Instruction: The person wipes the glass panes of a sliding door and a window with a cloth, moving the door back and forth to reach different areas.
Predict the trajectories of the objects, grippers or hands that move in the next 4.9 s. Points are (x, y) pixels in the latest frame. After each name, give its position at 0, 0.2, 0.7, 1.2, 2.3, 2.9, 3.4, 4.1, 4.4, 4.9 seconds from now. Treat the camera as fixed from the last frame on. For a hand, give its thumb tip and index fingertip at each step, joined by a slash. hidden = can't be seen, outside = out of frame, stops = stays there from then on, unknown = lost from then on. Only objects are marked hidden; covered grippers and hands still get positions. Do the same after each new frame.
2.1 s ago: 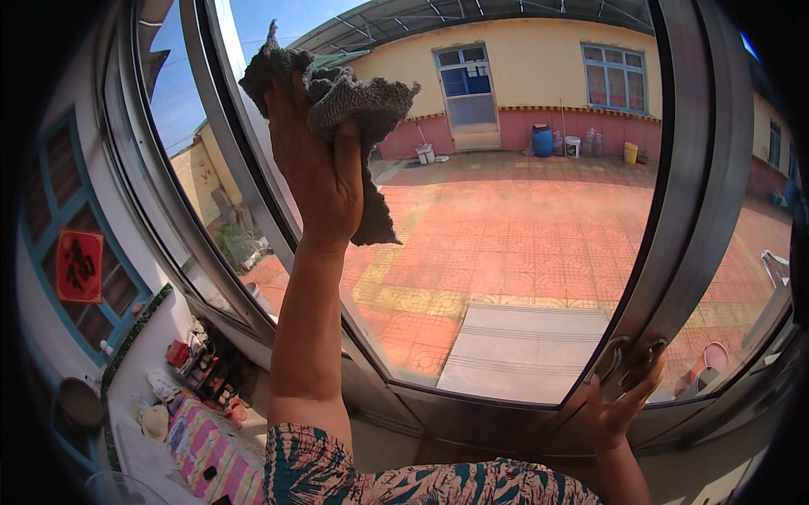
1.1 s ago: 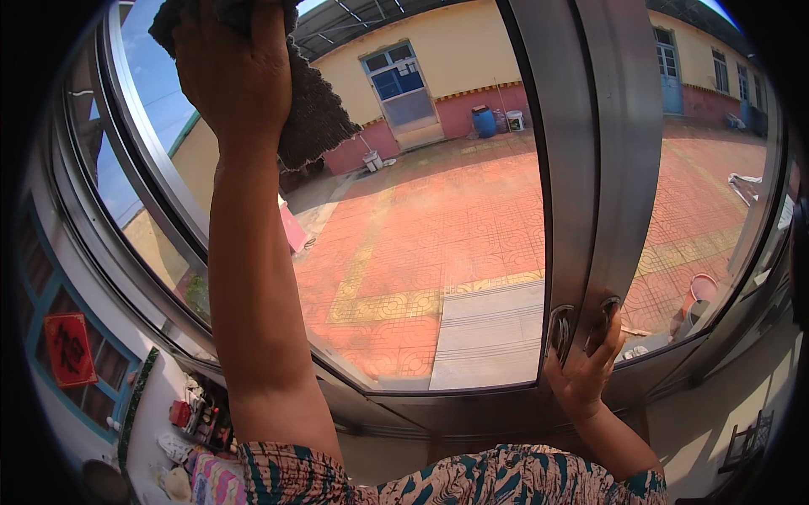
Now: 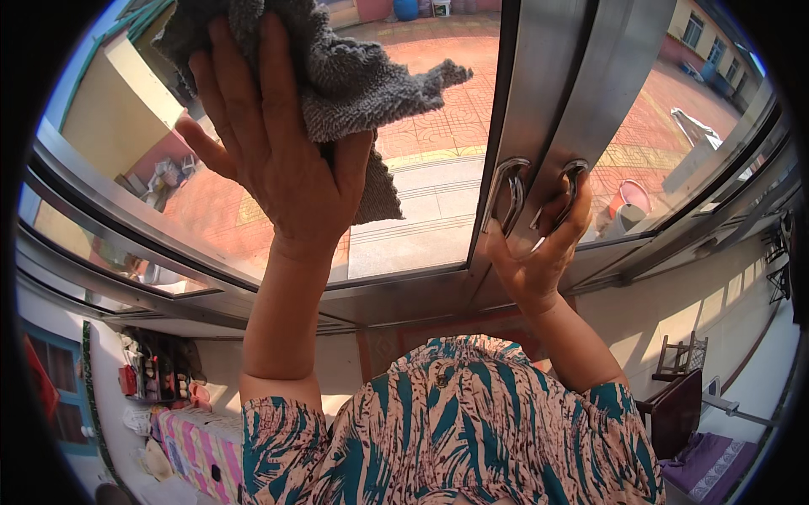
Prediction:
gray cleaning cloth: (331, 88) (441, 119) (397, 229) (106, 142) (228, 66) (149, 160) hidden (491, 204) (468, 267) (225, 177)
left hand: (373, 127)/(297, 42) (444, 176)/(430, 119) (392, 258)/(394, 228) (135, 133)/(75, 145) (293, 99)/(194, 35) (176, 154)/(101, 143) unknown
right hand: (497, 223)/(584, 177) (496, 223)/(585, 179) (503, 229)/(582, 183) (501, 228)/(582, 185) (497, 230)/(579, 184) (492, 229)/(574, 183) (488, 232)/(566, 184) (494, 227)/(587, 178) stops

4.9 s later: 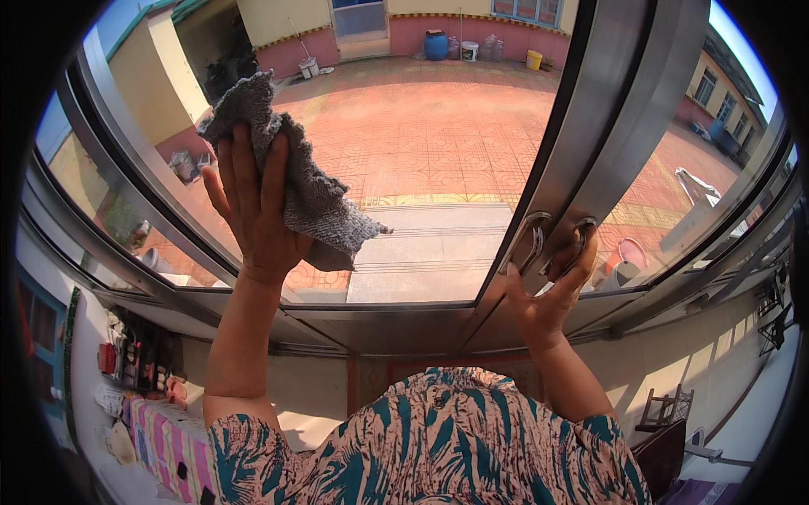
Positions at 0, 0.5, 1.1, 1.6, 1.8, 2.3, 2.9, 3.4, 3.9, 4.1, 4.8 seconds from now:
gray cleaning cloth: (297, 177) (275, 176) (274, 286) (338, 298) (381, 282) (283, 193) hidden (604, 30) (489, 286) (462, 306) (448, 268)
left hand: (325, 202)/(280, 134) (317, 186)/(237, 136) (291, 284)/(278, 275) (360, 298)/(340, 293) (414, 297)/(356, 270) (335, 200)/(243, 177) unknown

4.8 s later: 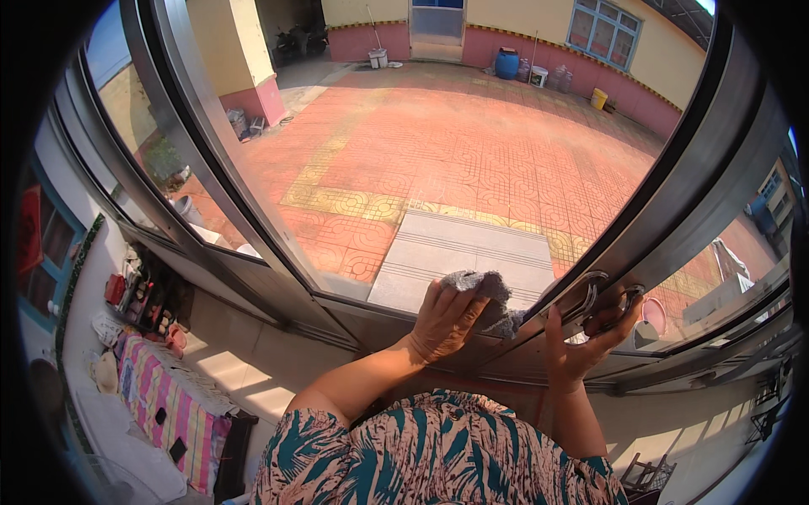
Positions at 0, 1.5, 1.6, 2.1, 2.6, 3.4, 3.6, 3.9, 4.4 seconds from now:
gray cleaning cloth: (483, 294) (202, 265) (195, 236) (278, 206) (196, 45) (191, 89) (196, 38) outside hidden
left hand: (472, 316)/(486, 289) (195, 262)/(208, 247) (193, 232)/(203, 222) (294, 230)/(278, 201) (190, 24)/(174, 9) (219, 101)/(180, 65) (220, 42)/(191, 3) unknown
right hand: (558, 311)/(638, 300) (642, 295)/(674, 304) (645, 298)/(676, 307) (640, 303)/(675, 312) (627, 304)/(663, 311) (626, 302)/(662, 309) (523, 308)/(611, 317) (282, 239)/(278, 198) (284, 198)/(279, 162)

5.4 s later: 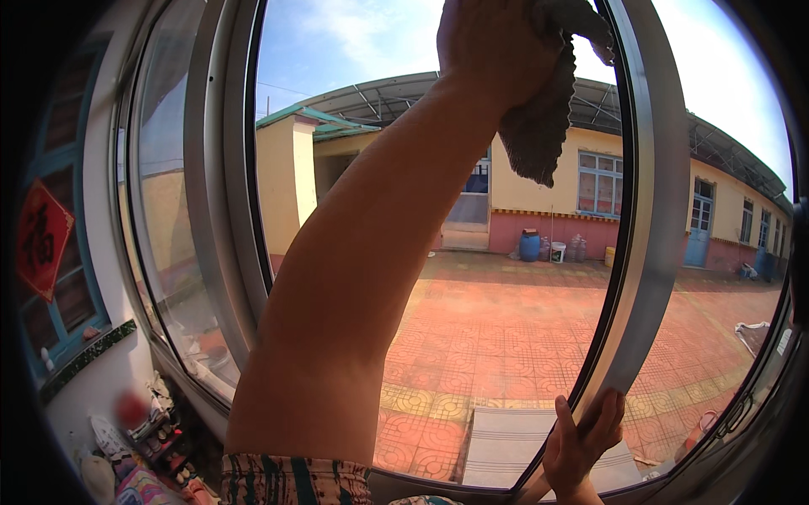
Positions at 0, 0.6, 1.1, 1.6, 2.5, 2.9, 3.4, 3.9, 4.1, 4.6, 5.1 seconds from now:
gray cleaning cloth: (546, 88) hidden hidden (294, 276) (344, 356) (360, 435) (526, 444) (338, 444) (374, 475) (486, 478) (519, 446)
right hand: (567, 428)/(561, 402) (566, 428)/(561, 406) (573, 420)/(575, 396) (573, 417)/(570, 395) (571, 414)/(604, 391) (565, 414)/(595, 388) (562, 465)/(566, 445) outside outside outside outside

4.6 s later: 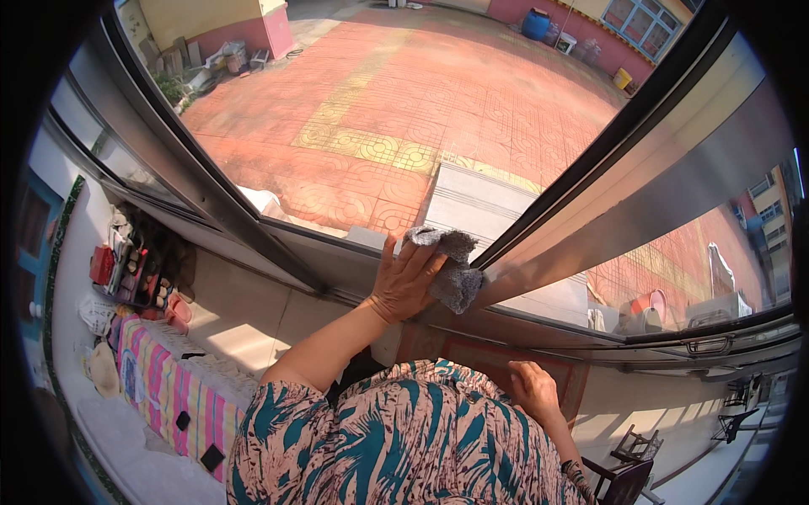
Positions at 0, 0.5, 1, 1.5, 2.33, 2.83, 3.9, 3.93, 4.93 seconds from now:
gray cleaning cloth: (447, 263) (498, 234) (423, 294) (371, 301) (525, 247) (376, 269) (437, 224) (407, 216) (416, 203)
left hand: (438, 278)/(441, 250) (473, 248)/(490, 226) (407, 309)/(419, 284) (364, 289)/(382, 287) (255, 332)/(257, 335) (247, 345)/(249, 349) (240, 220)/(192, 191) (240, 219)/(193, 191) (231, 217)/(189, 195)
right hand: (514, 377)/(512, 365) (506, 372)/(504, 360) (462, 355)/(457, 340) (377, 325)/(392, 278) (498, 255)/(526, 238) (373, 267)/(392, 260) (425, 247)/(430, 217) (403, 242)/(401, 211) (415, 222)/(414, 216)

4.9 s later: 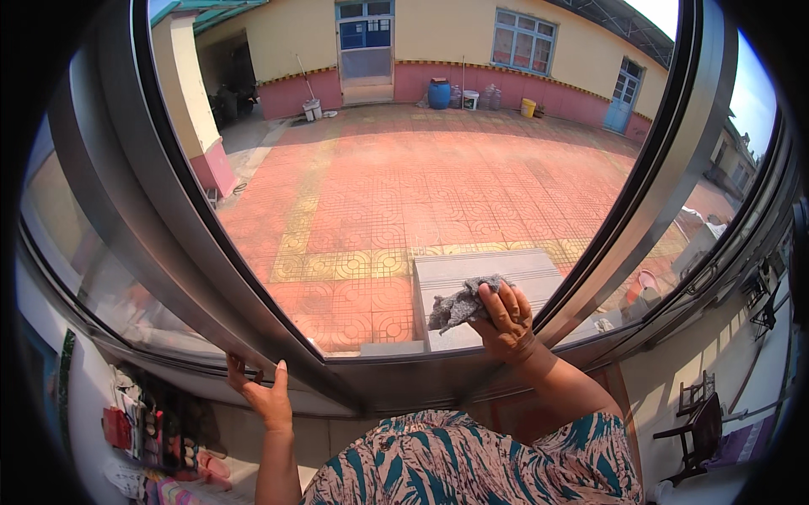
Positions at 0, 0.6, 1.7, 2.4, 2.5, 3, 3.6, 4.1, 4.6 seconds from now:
gray cleaning cloth: (465, 303) (397, 329) (315, 290) (419, 361) (480, 352) (466, 362) (419, 364) (486, 351) (381, 359)
left hand: (280, 366)/(228, 351) (293, 363)/(238, 348) (263, 387)/(247, 359) (260, 393)/(249, 357) (261, 394)/(251, 355) (262, 397)/(252, 356) (251, 393)/(237, 353) (258, 390)/(241, 352) (288, 396)/(279, 349)
right hand: (470, 318)/(467, 313) (416, 346)/(389, 340) (319, 308)/(318, 300) (427, 377)/(420, 366) (484, 370)/(480, 355) (462, 374)/(480, 353) (423, 388)/(428, 358) (484, 358)/(497, 346) (383, 376)/(389, 357)

